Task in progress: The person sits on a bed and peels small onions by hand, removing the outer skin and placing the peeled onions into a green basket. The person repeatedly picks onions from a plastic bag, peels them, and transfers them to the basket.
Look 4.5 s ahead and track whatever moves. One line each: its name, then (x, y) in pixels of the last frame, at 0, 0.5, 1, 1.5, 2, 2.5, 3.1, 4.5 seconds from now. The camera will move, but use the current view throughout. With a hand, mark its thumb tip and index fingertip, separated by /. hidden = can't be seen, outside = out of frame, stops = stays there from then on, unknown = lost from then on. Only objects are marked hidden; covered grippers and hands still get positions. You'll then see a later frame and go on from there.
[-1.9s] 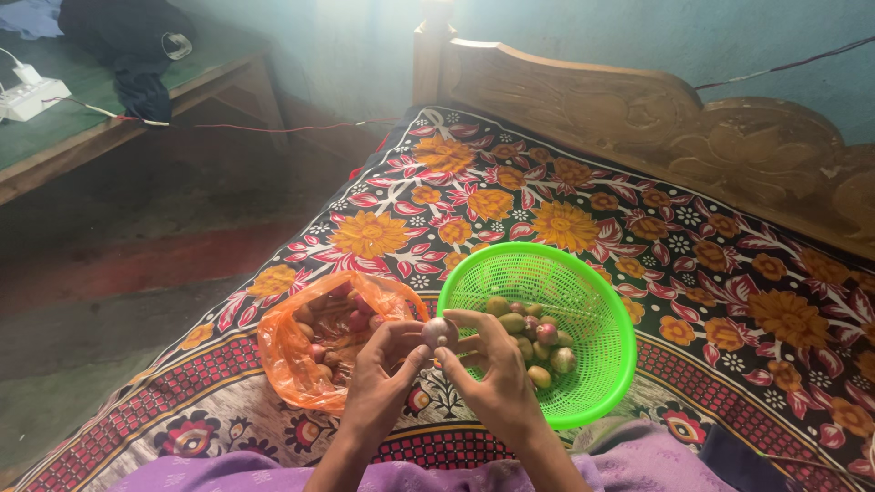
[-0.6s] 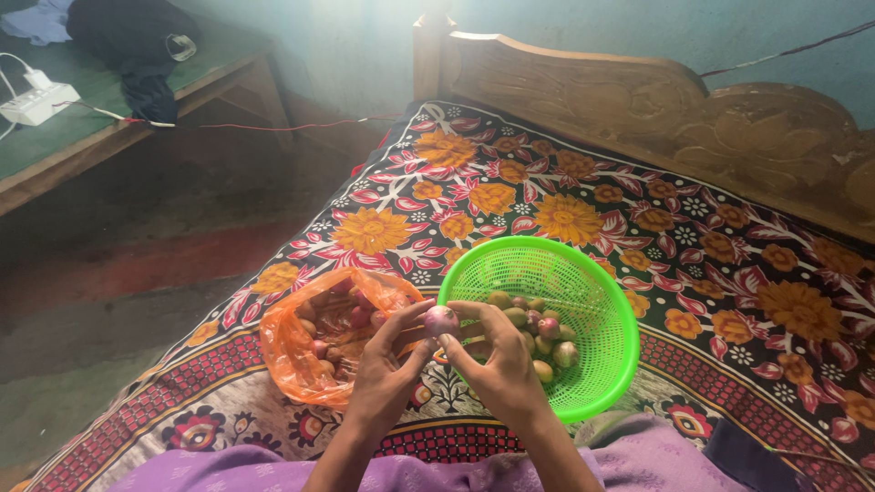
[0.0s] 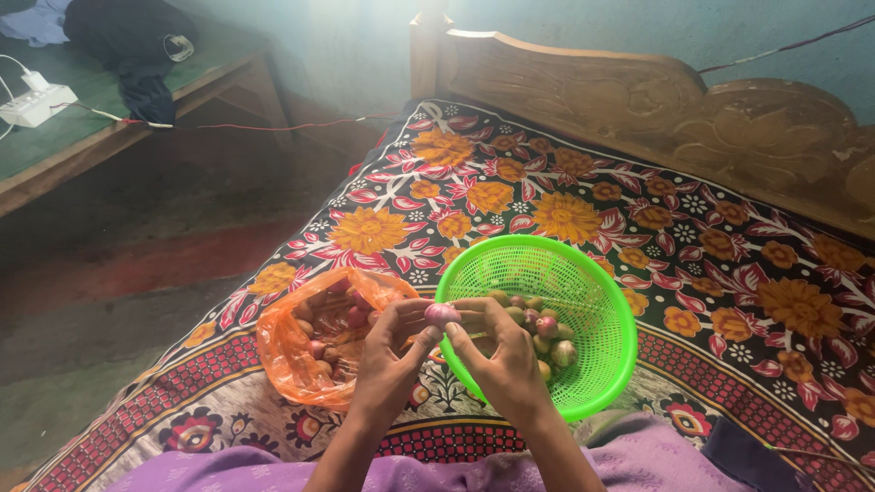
small purple onion: (442, 316) (444, 315) (448, 314) (462, 311) (474, 308) (479, 305) (493, 299) (515, 298)
left hand: (439, 328)/(435, 306) (443, 324)/(438, 308) (442, 314)/(439, 305) (446, 306)/(453, 302) (466, 327)/(466, 291) (474, 314)/(475, 287) (484, 310)/(484, 284) (505, 306)/(508, 280)
right hand: (449, 328)/(447, 305) (455, 321)/(450, 308) (451, 334)/(454, 296) (465, 334)/(468, 291) (474, 328)/(479, 288) (488, 326)/(486, 288) (504, 316)/(498, 293) (515, 319)/(520, 285)

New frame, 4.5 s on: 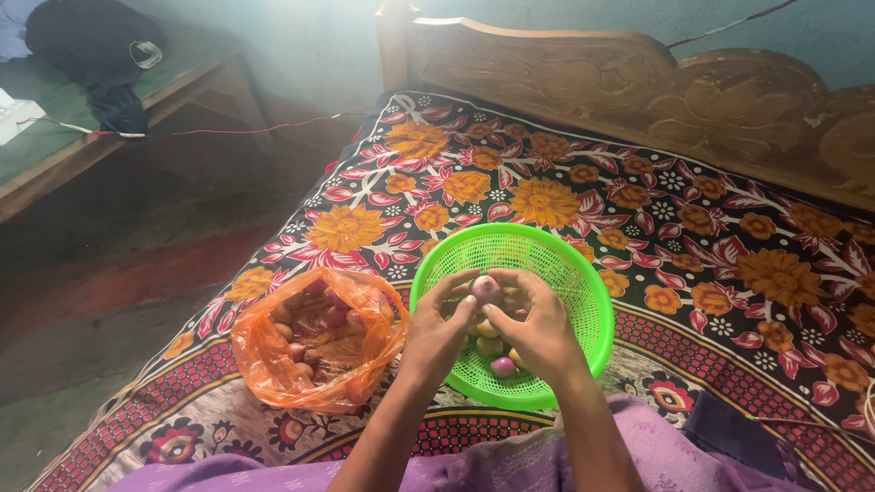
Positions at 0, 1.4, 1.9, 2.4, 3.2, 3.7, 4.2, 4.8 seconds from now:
small purple onion: (485, 288) (501, 288) (507, 286) (512, 289) (513, 295) (514, 297) stops
left hand: (475, 297)/(478, 270) (494, 295)/(496, 278) (500, 288)/(499, 282) (505, 293)/(505, 277) (510, 296)/(509, 290) (509, 293)/(507, 293) (508, 296)/(506, 300) (509, 308)/(507, 293)
right hand: (485, 309)/(491, 275) (510, 296)/(514, 277) (511, 308)/(515, 268) (513, 310)/(521, 274) (514, 303)/(523, 290) (518, 304)/(527, 294) (519, 304)/(526, 294) (520, 317)/(527, 295)

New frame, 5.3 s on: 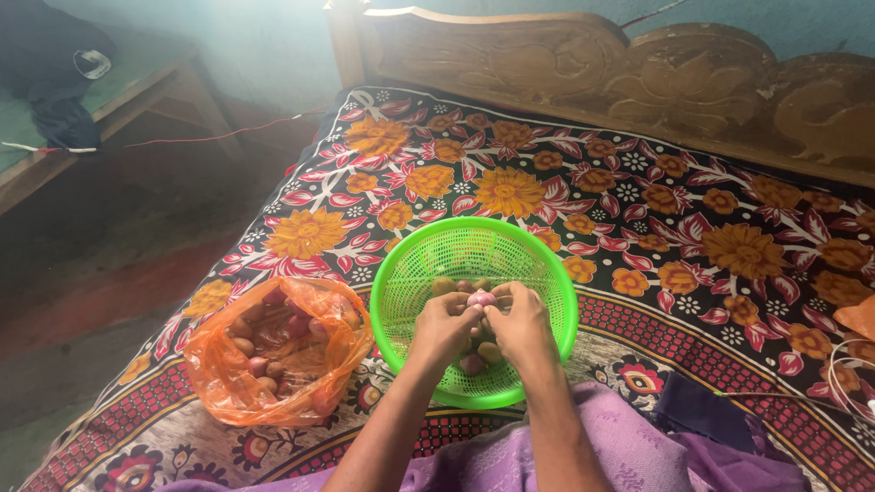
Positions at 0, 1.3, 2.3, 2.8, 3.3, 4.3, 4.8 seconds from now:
small purple onion: (480, 299) (477, 303) (469, 308) stops
left hand: (480, 307)/(477, 299) (470, 303)/(462, 303) (456, 294)/(446, 287) (441, 293)/(435, 286) (427, 297)/(420, 287) (389, 310)/(385, 298) (375, 315)/(371, 303)
right hand: (487, 308)/(497, 295) (494, 302)/(497, 293) (477, 293)/(484, 281) (462, 292)/(470, 277) (446, 294)/(454, 274) (405, 308)/(410, 285) (388, 318)/(389, 288)

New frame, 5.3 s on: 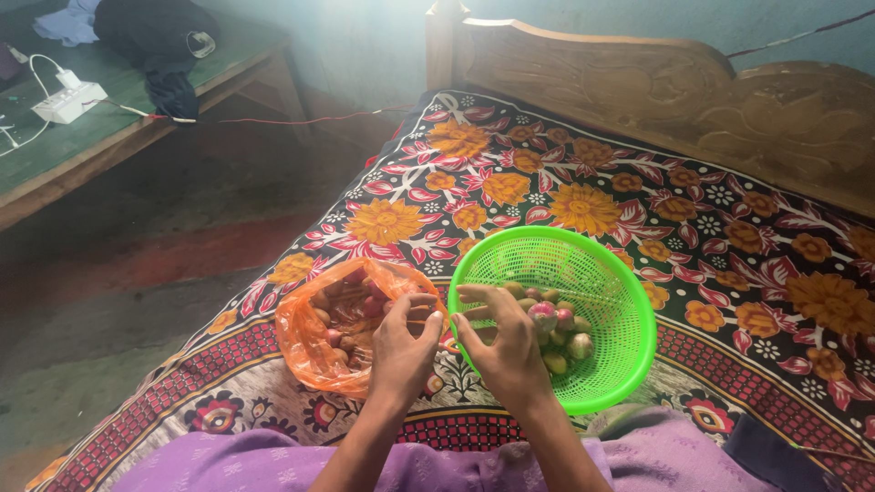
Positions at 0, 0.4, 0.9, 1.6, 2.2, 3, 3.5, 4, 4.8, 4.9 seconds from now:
left hand: (438, 312)/(432, 299) (426, 321)/(421, 306) (409, 325)/(404, 309) (395, 325)/(391, 313) (387, 326)/(382, 314) (371, 326)/(365, 315) (368, 323)/(361, 315) stops
right hand: (456, 320)/(461, 289) (437, 328)/(440, 296) (419, 340)/(421, 307) (405, 346)/(404, 313) (399, 347)/(397, 314) (390, 348)/(388, 317) (381, 339)/(379, 314) (379, 334)/(378, 313) (374, 332)/(378, 308) (375, 331)/(380, 302)

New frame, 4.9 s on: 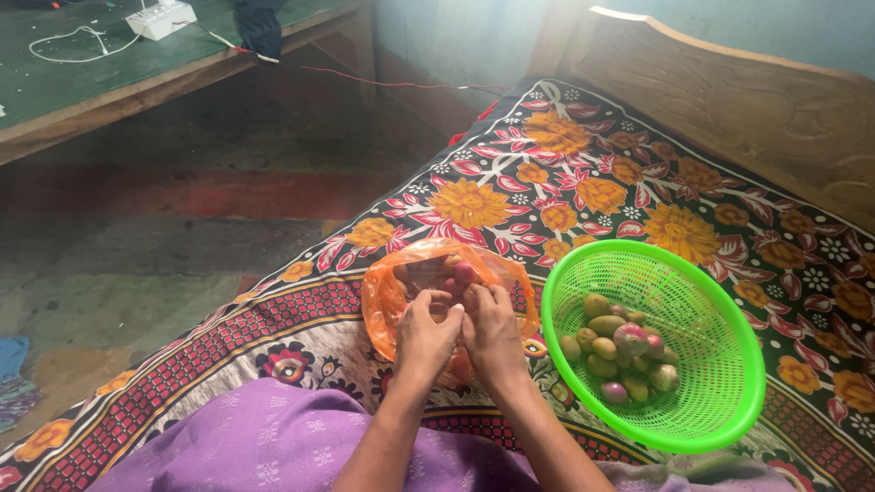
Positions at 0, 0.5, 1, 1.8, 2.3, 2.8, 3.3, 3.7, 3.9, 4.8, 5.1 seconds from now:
right hand: (462, 311)/(472, 283) (465, 311)/(470, 295) (464, 313)/(470, 296) (462, 321)/(467, 299) (456, 321)/(461, 296) (450, 324)/(455, 295) (456, 326)/(459, 295) (451, 326)/(458, 297) (451, 325)/(460, 297) stops

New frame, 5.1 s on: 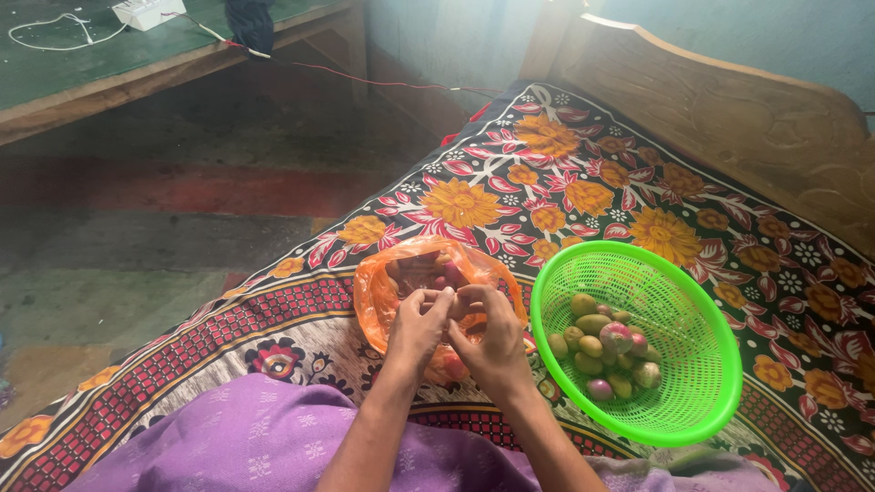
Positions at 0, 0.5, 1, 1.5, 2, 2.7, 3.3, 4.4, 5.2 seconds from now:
small pinkish onion: (453, 303) (454, 301) (458, 301) (464, 304) (473, 305) (478, 302) (484, 304) (492, 306) (508, 309)
left hand: (449, 290)/(450, 299) (453, 293)/(457, 291) (452, 284)/(460, 296) (456, 281)/(466, 301) (460, 294)/(472, 289) (471, 293)/(479, 289) (469, 299)/(480, 286) (484, 307)/(495, 285) (500, 305)/(506, 293)
right hand: (449, 323)/(461, 292) (455, 321)/(468, 281) (460, 327)/(465, 283) (464, 326)/(469, 284) (468, 327)/(481, 291) (476, 327)/(492, 283) (479, 321)/(493, 288) (491, 326)/(507, 291) (505, 335)/(519, 294)

